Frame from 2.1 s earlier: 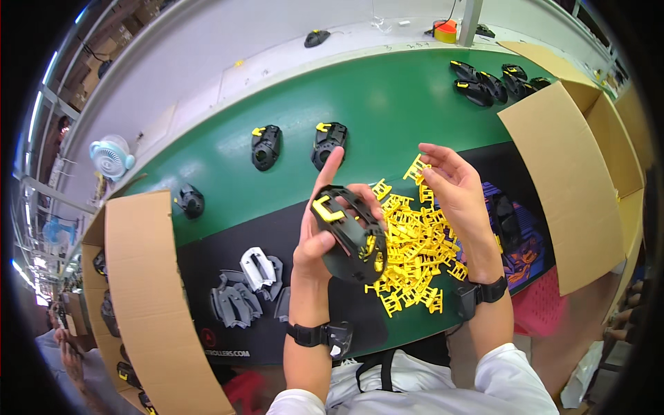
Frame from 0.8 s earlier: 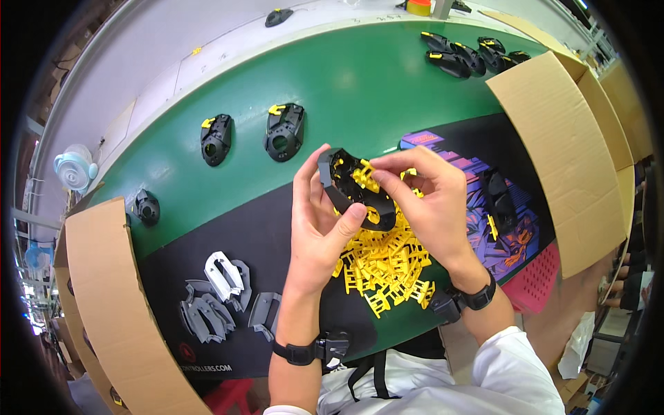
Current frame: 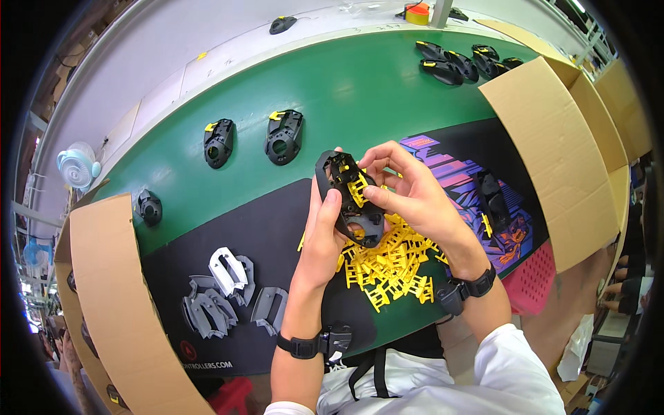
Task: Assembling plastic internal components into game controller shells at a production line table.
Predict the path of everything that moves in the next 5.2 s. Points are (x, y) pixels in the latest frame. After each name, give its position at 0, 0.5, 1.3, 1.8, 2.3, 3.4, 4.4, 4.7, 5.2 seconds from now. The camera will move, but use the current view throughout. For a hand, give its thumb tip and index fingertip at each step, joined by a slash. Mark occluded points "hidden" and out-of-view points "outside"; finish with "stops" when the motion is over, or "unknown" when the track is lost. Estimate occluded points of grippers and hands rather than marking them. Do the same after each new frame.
black plastic shell with yellow tab: (350, 198) (346, 200) (352, 187) (351, 190) (347, 195) (311, 207) (278, 136) stops
black plastic shell with yellow tab: (442, 72) (442, 72) (442, 72) (442, 72) (442, 72) (442, 72) (451, 68) (443, 58) (438, 146)
yellow ladder-shaped plastic insert: hidden hidden hidden hidden hidden hidden (358, 182) (368, 170) (405, 149)
left hand: (329, 184)/(341, 153) (313, 179)/(340, 158) (353, 197)/(325, 148) (365, 207)/(321, 148) (348, 198)/(322, 152) (291, 178)/(334, 187) (403, 90)/(405, 70) (393, 77)/(384, 64) (301, 145)/(322, 115)
right hand: (365, 192)/(363, 164) (364, 196)/(362, 168) (368, 184)/(371, 164) (373, 178)/(374, 165) (376, 180)/(373, 172) (341, 261)/(340, 229) (365, 192)/(370, 175) (376, 179)/(377, 169) (417, 139)/(405, 137)

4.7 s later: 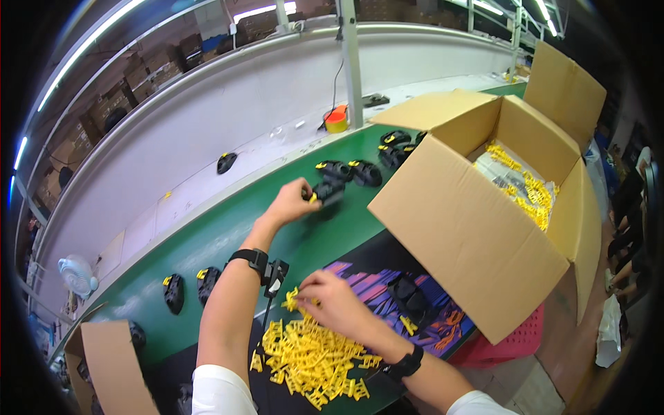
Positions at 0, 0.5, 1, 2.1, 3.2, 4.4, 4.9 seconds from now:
black plastic shell with yellow tab: (326, 193) (235, 310) (256, 331) (270, 336) (260, 332) (272, 345) (240, 268)
yellow ladder-shaped plastic insert: (294, 300) (304, 286) (292, 310) (281, 318) (269, 320) (272, 339) hidden
left hand: (317, 203)/(308, 191) (228, 298)/(242, 271) (249, 332)/(257, 296) (241, 330)/(286, 323) (233, 323)/(263, 303) (244, 321)/(280, 324) (244, 260)/(226, 248)
right hand: (301, 306)/(301, 298) (309, 278)/(304, 276) (298, 302)/(294, 299) (293, 315)/(282, 309) (290, 315)/(279, 308) (289, 376)/(283, 356) (294, 291)/(291, 275)

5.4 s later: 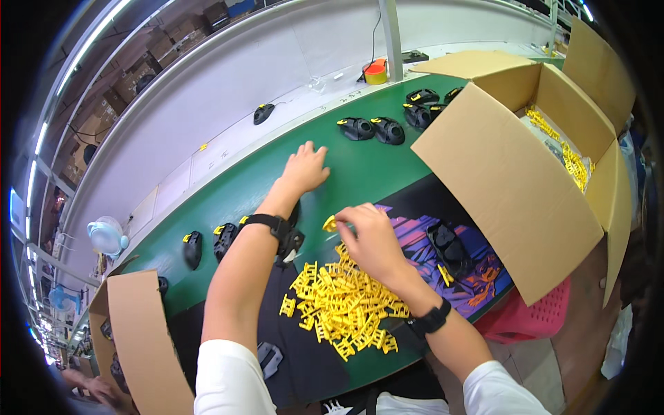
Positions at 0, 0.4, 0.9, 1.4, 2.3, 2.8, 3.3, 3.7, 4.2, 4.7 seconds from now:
black plastic shell with yellow tab: (356, 128) (361, 141) (315, 183) (300, 273) (281, 292) (269, 298) (279, 291) (303, 208) (285, 220) (285, 220)
black plastic shell with yellow tab: (388, 130) (388, 130) (388, 130) (388, 130) (388, 130) (388, 130) (388, 130) (388, 130) (373, 138) (325, 169)
yellow ladder-shaped plastic insert: (331, 223) (372, 202) (354, 200) (315, 254) (315, 273) (307, 275) hidden hidden hidden hidden
yellow ladder-shaped plastic insert: hidden hidden hidden hidden hidden hidden hidden (346, 247) (375, 212) (373, 195)
left hand: (327, 172)/(323, 150) (373, 139)/(359, 129) (298, 159)/(313, 162) (306, 274)/(289, 239) (283, 270)/(298, 239) (266, 263)/(303, 248) (268, 245)/(301, 237) (315, 210)/(295, 187) (373, 165)/(379, 143) (308, 161)/(327, 164)
right hand: (341, 225)/(341, 223) (381, 200)/(381, 194) (361, 201)/(358, 196) (325, 251)/(325, 244) (321, 268)/(319, 256) (317, 307)/(314, 284) (309, 301)/(306, 276) (341, 251)/(342, 239) (370, 206)/(375, 203) (378, 197)/(378, 182)

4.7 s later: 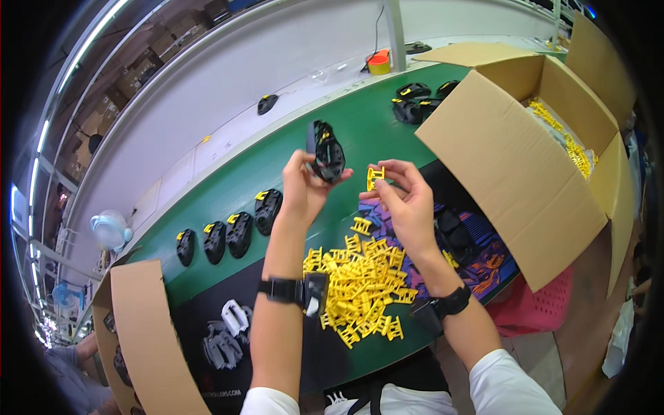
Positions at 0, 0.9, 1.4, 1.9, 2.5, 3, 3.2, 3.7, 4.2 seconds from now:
black plastic shell with yellow tab: (326, 151) (317, 249) (317, 248) (319, 257) (313, 261) (305, 192) (317, 174) (307, 192) (307, 192)
black plastic shell with yellow tab: (407, 111) (407, 111) (407, 111) (407, 111) (407, 111) (407, 111) (407, 111) (407, 111) (374, 128)
yellow ladder-shaped plastic insert: (376, 178) (324, 239) (319, 242) (322, 254) (311, 263) hidden hidden hidden hidden
yellow ladder-shaped plastic insert: hidden hidden hidden hidden hidden (357, 229) (361, 221) (403, 178) (404, 169)
left hand: (309, 146)/(329, 149) (336, 270)/(308, 227) (328, 265)/(306, 228) (306, 257)/(308, 223) (282, 245)/(316, 241) (306, 182)/(303, 180) (332, 187)/(306, 165) (394, 145)/(396, 123) (380, 132)/(361, 151)
right hand: (381, 181)/(381, 166) (330, 239)/(331, 229) (330, 240)/(327, 230) (330, 257)/(330, 249) (327, 291)/(322, 269) (355, 208)/(351, 196) (363, 224)/(362, 214) (398, 179)/(393, 170) (396, 168)/(403, 165)

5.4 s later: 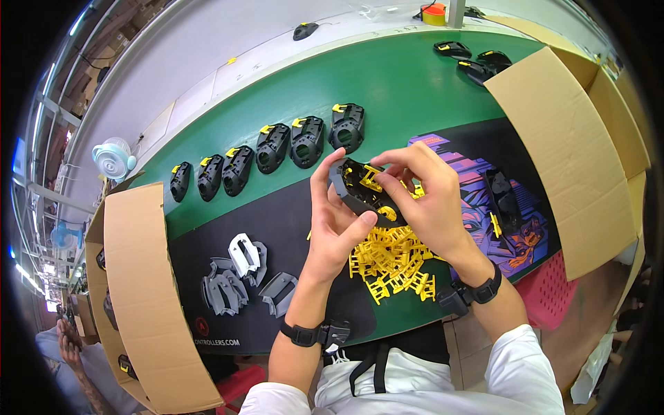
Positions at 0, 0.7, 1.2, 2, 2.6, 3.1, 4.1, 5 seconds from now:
black plastic shell with yellow tab: (366, 193) (356, 201) (359, 202) (384, 177) (350, 110) (345, 118) stops
black plastic shell with yellow tab: (475, 71) (475, 71) (475, 71) (475, 71) (475, 71) (475, 71) (414, 107) (304, 198)
yellow ladder-shaped plastic insert: (371, 178) (368, 197) (365, 200) hidden hidden hidden hidden hidden
yellow ladder-shaped plastic insert: hidden hidden hidden hidden hidden hidden (404, 184) (381, 152)
left hand: (375, 214)/(337, 148) (334, 191)/(343, 148) (328, 185)/(352, 152) (350, 151)/(384, 182) (364, 107)/(330, 80) (440, 96)/(440, 68) (338, 127)/(352, 92) (307, 194)/(320, 151)
right hand: (384, 175)/(383, 165) (374, 192)/(369, 186) (369, 204)/(370, 195) (380, 216)/(395, 197) (409, 142)/(413, 121) (466, 126)/(464, 132) (408, 199)/(403, 183) (391, 161)/(392, 145)

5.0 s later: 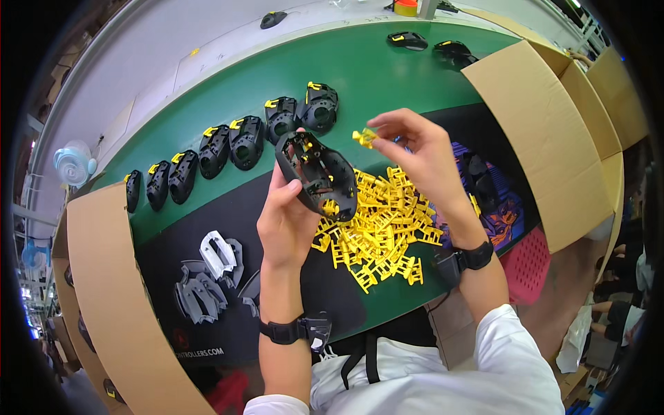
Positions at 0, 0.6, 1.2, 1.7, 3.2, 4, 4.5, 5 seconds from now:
black plastic shell with yellow tab: (316, 175) (357, 175) (340, 183) (329, 185) hidden (339, 102) stops
black plastic shell with yellow tab: (407, 40) (407, 40) (407, 40) (407, 40) (395, 45) (376, 127) (366, 170) (371, 175)
yellow ladder-shaped plastic insert: (365, 137) (353, 164) (346, 178) (339, 178) hidden hidden hidden hidden
yellow ladder-shaped plastic insert: hidden hidden hidden hidden (390, 148) (440, 108) (379, 149) (365, 163)
left hand: (293, 181)/(302, 136) (361, 204)/(319, 134) (318, 182)/(310, 132) (297, 171)/(323, 139) (381, 58)/(375, 31) (353, 161)/(330, 117) (354, 195)/(331, 139) (362, 194)/(332, 127)
right hand: (376, 146)/(375, 130) (366, 163)/(367, 152) (357, 179)/(355, 167) (347, 193)/(352, 179) (391, 148)/(395, 137) (445, 105)/(435, 82) (391, 150)/(386, 132) (372, 162)/(371, 151)

